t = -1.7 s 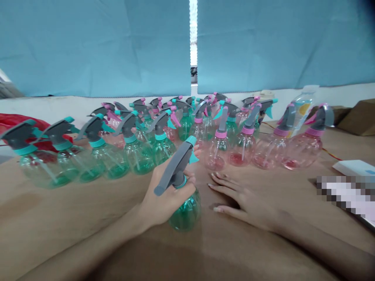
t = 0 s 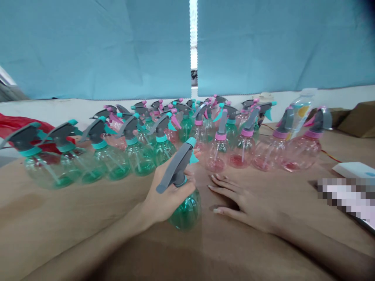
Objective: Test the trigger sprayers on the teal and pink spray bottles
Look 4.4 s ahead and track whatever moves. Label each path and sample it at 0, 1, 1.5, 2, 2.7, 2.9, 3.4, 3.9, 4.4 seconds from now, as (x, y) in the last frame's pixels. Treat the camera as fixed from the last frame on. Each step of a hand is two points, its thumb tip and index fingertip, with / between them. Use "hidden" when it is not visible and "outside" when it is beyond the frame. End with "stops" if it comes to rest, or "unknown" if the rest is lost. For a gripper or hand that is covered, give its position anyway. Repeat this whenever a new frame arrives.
teal spray bottle: (183, 192) (183, 192) (181, 193) (181, 193) (183, 190) (185, 191) (191, 174) (189, 152) (189, 147)
left hand: (192, 179)/(192, 174) (192, 179)/(197, 163) (191, 182)/(196, 169) (193, 180)/(196, 164) (198, 173)/(196, 159) (208, 177)/(200, 150) (183, 208)/(178, 180) (175, 211)/(180, 198) (176, 211)/(180, 196)
right hand: (217, 213)/(210, 187) (218, 213)/(210, 186) (218, 213)/(210, 187) (218, 213)/(209, 187) (206, 224)/(202, 189) (183, 233)/(189, 181) (184, 187)/(196, 170) (184, 161)/(196, 150) (182, 156)/(194, 142)

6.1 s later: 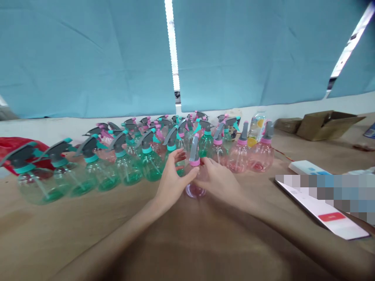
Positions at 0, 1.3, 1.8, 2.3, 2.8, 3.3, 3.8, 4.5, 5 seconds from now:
pink spray bottle: (195, 169) (162, 191) stops
left hand: (196, 167)/(184, 150) (170, 178)/(179, 164) (168, 179)/(174, 177) (171, 178)/(180, 164) (172, 178)/(181, 164) (172, 177)/(180, 163) (172, 178)/(180, 165) (171, 179)/(179, 167) (169, 180)/(178, 172)
right hand: (192, 178)/(198, 167) (198, 216)/(193, 189) (198, 213)/(193, 189) (199, 212)/(193, 189) unknown

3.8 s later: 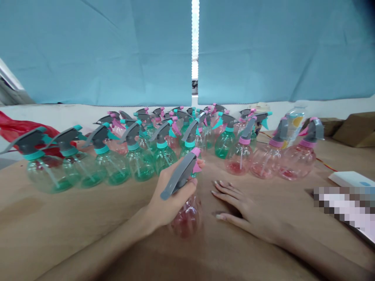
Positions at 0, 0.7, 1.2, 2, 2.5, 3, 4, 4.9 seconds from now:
left hand: (196, 181)/(205, 164) (194, 182)/(204, 167) (192, 184)/(203, 173) (196, 180)/(205, 164) (195, 180)/(205, 165) (196, 180)/(205, 165) (194, 181)/(203, 166) (197, 182)/(201, 154)

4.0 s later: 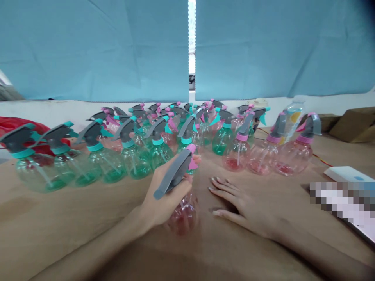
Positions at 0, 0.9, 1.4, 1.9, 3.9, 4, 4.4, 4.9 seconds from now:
pink spray bottle: (180, 194) (183, 193) (183, 194) (183, 193) (187, 193) (187, 194) (197, 195) (226, 195)
left hand: (190, 178)/(199, 163) (193, 179)/(197, 150) (188, 180)/(199, 171) (192, 177)/(197, 162) (197, 173)/(200, 171) (195, 173)/(201, 165) (207, 169)/(208, 156) (258, 170)/(240, 158)

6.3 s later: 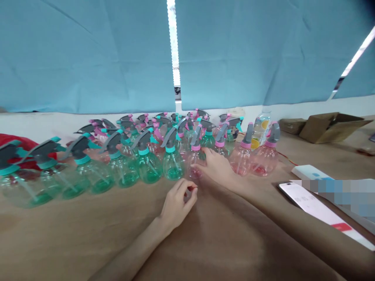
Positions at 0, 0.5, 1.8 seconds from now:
pink spray bottle: (220, 148) (219, 151) (223, 164)
left hand: (194, 190)/(196, 193) (184, 207)/(186, 208) (194, 211)/(197, 213)
right hand: (195, 164)/(201, 151) (223, 157)/(226, 152) (225, 167)/(228, 161)

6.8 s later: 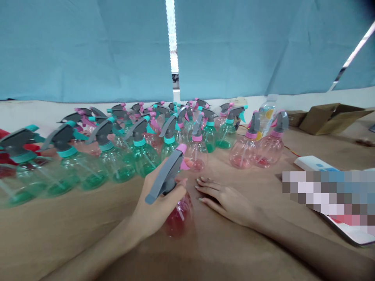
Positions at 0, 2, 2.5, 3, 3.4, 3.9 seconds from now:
left hand: (183, 180)/(186, 172) (185, 187)/(190, 175) (182, 185)/(177, 184) (183, 184)/(181, 178) stops

